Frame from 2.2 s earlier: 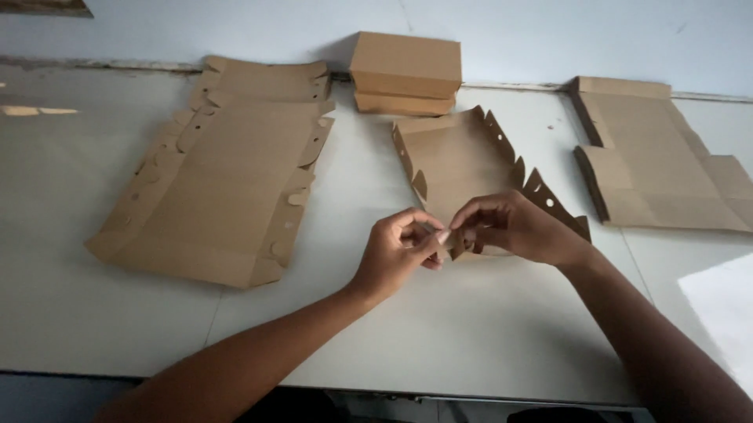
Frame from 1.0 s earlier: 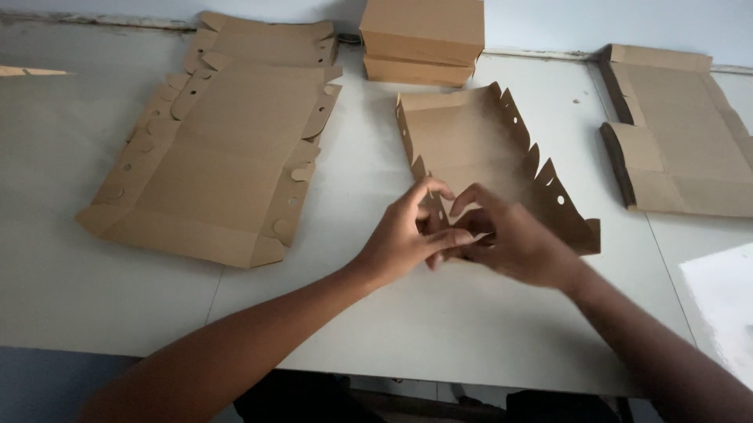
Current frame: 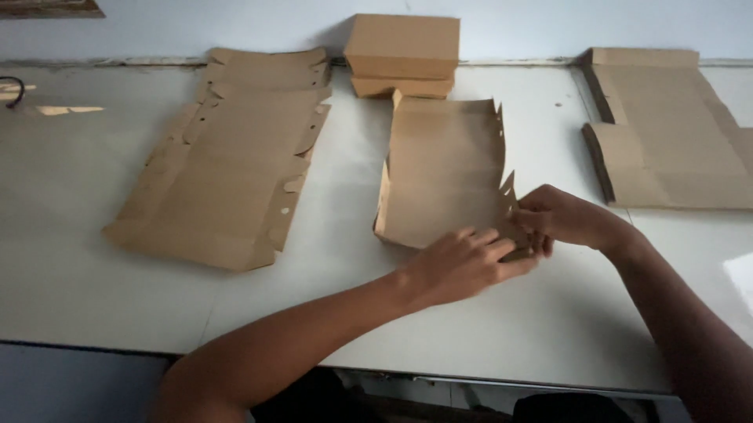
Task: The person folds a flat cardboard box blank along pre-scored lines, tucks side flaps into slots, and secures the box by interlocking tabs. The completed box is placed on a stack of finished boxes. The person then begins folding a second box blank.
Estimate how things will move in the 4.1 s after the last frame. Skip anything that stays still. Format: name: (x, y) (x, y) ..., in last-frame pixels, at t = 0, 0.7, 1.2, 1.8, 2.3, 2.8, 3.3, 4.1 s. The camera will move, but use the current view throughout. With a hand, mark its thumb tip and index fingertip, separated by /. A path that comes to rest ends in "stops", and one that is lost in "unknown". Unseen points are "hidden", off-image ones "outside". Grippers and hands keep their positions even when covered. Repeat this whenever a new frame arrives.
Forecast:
brown cardboard folding box: (447, 176) (445, 179) (435, 177) (417, 167) (417, 166) (420, 167) (422, 166) (469, 171)
left hand: (504, 269)/(526, 262) (505, 268)/(484, 264) (485, 260)/(483, 236) (440, 249)/(459, 222) (451, 237)/(457, 223) (443, 246)/(467, 231) (466, 253)/(477, 229) (411, 186)/(410, 169)
right hand: (502, 217)/(517, 242) (513, 221)/(529, 250) (487, 242)/(485, 258) (462, 251)/(455, 260) (464, 249)/(461, 260) (460, 251)/(459, 264) (455, 252)/(462, 258) (546, 171)/(542, 175)

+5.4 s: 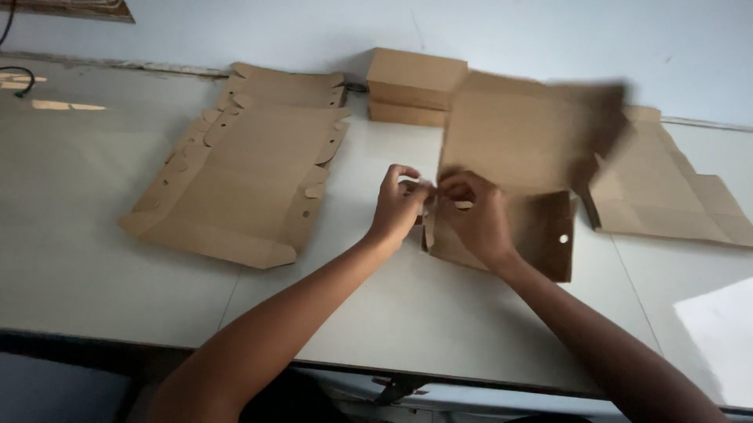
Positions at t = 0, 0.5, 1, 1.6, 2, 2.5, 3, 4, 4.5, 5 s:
brown cardboard folding box: (518, 179) (524, 204) (521, 199) (518, 201) (508, 199) (458, 187) (424, 175) (386, 190) (383, 188) (382, 194)
left hand: (427, 184)/(419, 178) (449, 184)/(443, 171) (457, 195)/(446, 183) (458, 200)/(441, 187) (448, 193)/(437, 178) (415, 162)/(405, 166) (355, 127)/(344, 128) (433, 200)/(412, 218) (391, 225)/(380, 230) (441, 204)/(429, 203)
right hand: (441, 198)/(440, 187) (452, 205)/(451, 182) (461, 194)/(451, 186) (529, 256)/(470, 201) (440, 223)/(430, 207) (479, 211)/(470, 208) (488, 198)/(494, 204) (458, 205)/(462, 193) (474, 177)/(463, 188) (456, 193)/(458, 201)

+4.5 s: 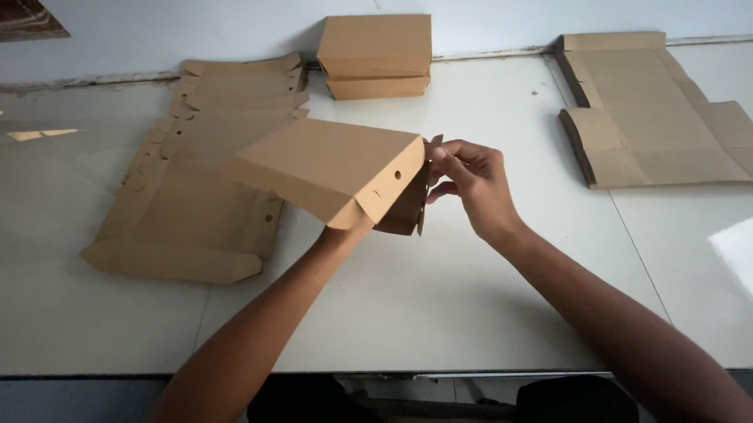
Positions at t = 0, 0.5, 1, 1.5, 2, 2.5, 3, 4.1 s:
brown cardboard folding box: (347, 174) (340, 182) (359, 162) (363, 158) (362, 152) (359, 152) (358, 152) (380, 142)
left hand: (370, 209)/(359, 215) (408, 183)/(397, 183) (417, 182)/(408, 171) (414, 174)/(399, 150) (412, 162)/(409, 163) (399, 158)/(404, 163) (403, 158)/(403, 169) (406, 168)/(431, 146)
right hand: (432, 151)/(424, 164) (417, 171)/(421, 179) (436, 161)/(446, 127) (432, 163)/(440, 138) (416, 169)/(427, 157) (429, 160)/(422, 147) (422, 166)/(421, 153) (458, 144)/(454, 123)

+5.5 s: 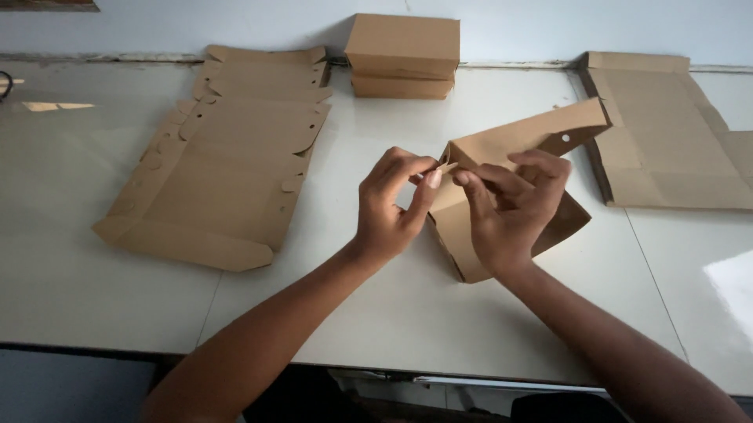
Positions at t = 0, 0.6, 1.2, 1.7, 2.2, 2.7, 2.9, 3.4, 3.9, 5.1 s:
brown cardboard folding box: (512, 186) (514, 183) (507, 181) (509, 182) (501, 171) (478, 188) (462, 181) (427, 183) (453, 190) (476, 178)
left hand: (438, 174)/(442, 168) (437, 174)/(438, 170) (434, 168)/(425, 169) (457, 188)/(439, 183) (460, 187)/(440, 159) (405, 148)/(409, 124) (380, 127)/(385, 113) (348, 124)/(354, 98) (380, 139)/(382, 117) (391, 203)/(419, 147)
right hand: (470, 169)/(518, 152) (448, 173)/(455, 167) (458, 166)/(455, 180) (452, 176)/(456, 171) (447, 173)/(442, 168) (424, 198)/(415, 158) (430, 207)/(404, 195) (474, 159)/(470, 171) (446, 182)/(434, 178) (514, 170)/(516, 137)

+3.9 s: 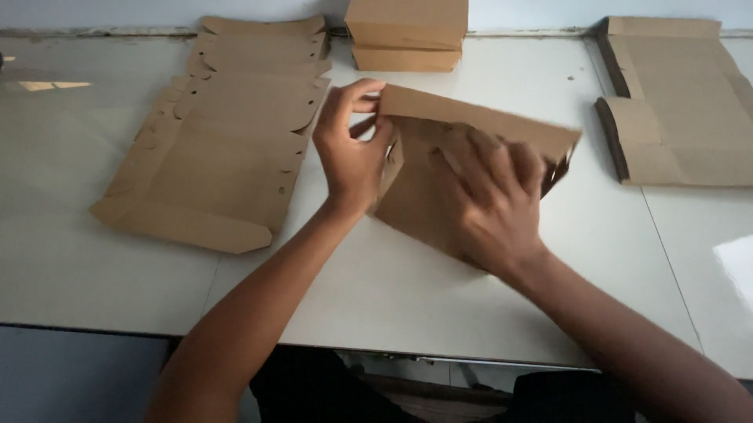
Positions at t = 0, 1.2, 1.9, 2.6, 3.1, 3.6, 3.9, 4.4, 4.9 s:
brown cardboard folding box: (459, 167) (483, 154) (483, 136) (487, 143) (471, 141) (467, 152) (464, 153) (461, 153) (458, 154)
left hand: (380, 112)/(382, 86) (393, 182)/(423, 121) (423, 147)/(417, 116) (441, 155)/(419, 84) (412, 128)/(413, 95) (390, 113)/(408, 107) (390, 118)/(412, 121) (390, 116)/(417, 122) (384, 111)/(410, 119)
right hand: (451, 157)/(438, 154) (524, 145)/(527, 109) (542, 123)/(535, 108) (584, 103)/(551, 83) (548, 117)/(550, 81) (535, 131)/(539, 102) (536, 130)/(542, 107) (517, 144)/(527, 108) (509, 140)/(523, 99)

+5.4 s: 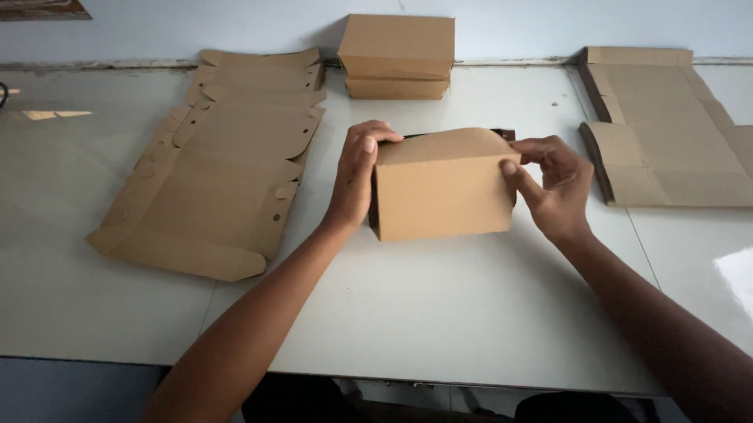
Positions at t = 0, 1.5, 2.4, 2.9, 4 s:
brown cardboard folding box: (445, 182) (465, 181) (463, 180) (463, 179) (456, 178)
left hand: (370, 137)/(399, 139) (408, 163)/(402, 153) (419, 167)/(417, 151) (427, 179)/(430, 149) (400, 147)/(375, 107)
right hand: (500, 165)/(512, 145) (534, 143)/(512, 119) (504, 152)/(514, 124) (508, 152)/(508, 130) (530, 151)/(536, 119)

